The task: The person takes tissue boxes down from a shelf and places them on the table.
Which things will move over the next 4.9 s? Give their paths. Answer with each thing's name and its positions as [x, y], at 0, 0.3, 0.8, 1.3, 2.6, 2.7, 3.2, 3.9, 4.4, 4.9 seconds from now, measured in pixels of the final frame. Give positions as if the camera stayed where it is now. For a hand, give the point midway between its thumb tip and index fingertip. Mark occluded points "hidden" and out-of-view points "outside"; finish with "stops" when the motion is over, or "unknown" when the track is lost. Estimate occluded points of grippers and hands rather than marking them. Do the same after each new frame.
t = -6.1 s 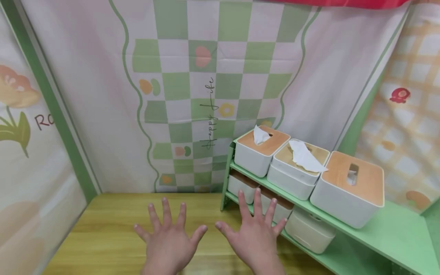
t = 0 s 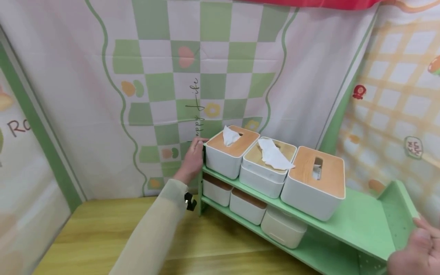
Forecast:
green two-tier shelf: [298, 218] [295, 218] [288, 217] [282, 217] [266, 214] [265, 213] [259, 211] [250, 205] [247, 203] [241, 199]
left hand: [215, 140] [212, 141] [204, 143] [198, 144] [181, 146] [180, 146] [175, 147] [168, 149] [166, 150] [162, 150]
right hand: [430, 222] [429, 225] [424, 227] [418, 223] [392, 215] [390, 213] [380, 207] [366, 193] [364, 190] [354, 184]

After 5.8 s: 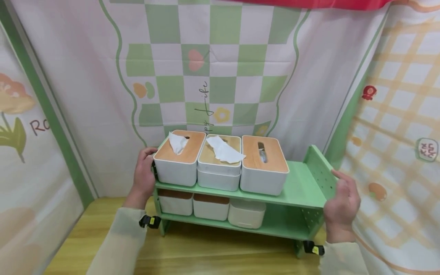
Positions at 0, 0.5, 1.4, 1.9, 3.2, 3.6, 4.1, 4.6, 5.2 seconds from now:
green two-tier shelf: [240, 196] [236, 194] [229, 190] [224, 188] stops
left hand: [162, 153] [159, 153] [152, 154] [148, 154] stops
right hand: [348, 174] [341, 170] [330, 163] [323, 160] [323, 158] [322, 157] stops

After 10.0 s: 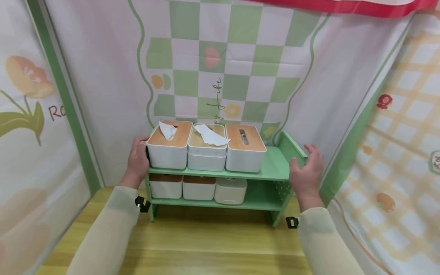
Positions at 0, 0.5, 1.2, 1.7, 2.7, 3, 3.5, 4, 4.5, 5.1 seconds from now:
white tissue box with slotted wooden lid: [245, 147] [245, 147] [245, 149] [248, 150] [249, 153] [250, 154] [255, 155] [260, 156] [261, 156] [264, 161]
right hand: [308, 150] [264, 149] [254, 153] [256, 155] [258, 158] [259, 160] [265, 161] [290, 152] [291, 155] [294, 159]

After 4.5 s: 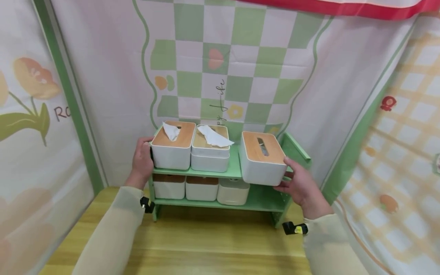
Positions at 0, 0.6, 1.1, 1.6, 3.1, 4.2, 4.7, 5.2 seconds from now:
white tissue box with slotted wooden lid: [263, 157] [266, 162] [267, 163] [268, 164] [270, 172] [274, 186] [279, 199] [280, 212]
right hand: [294, 156] [297, 161] [295, 163] [293, 166] [291, 174] [298, 188] [306, 203] [306, 217]

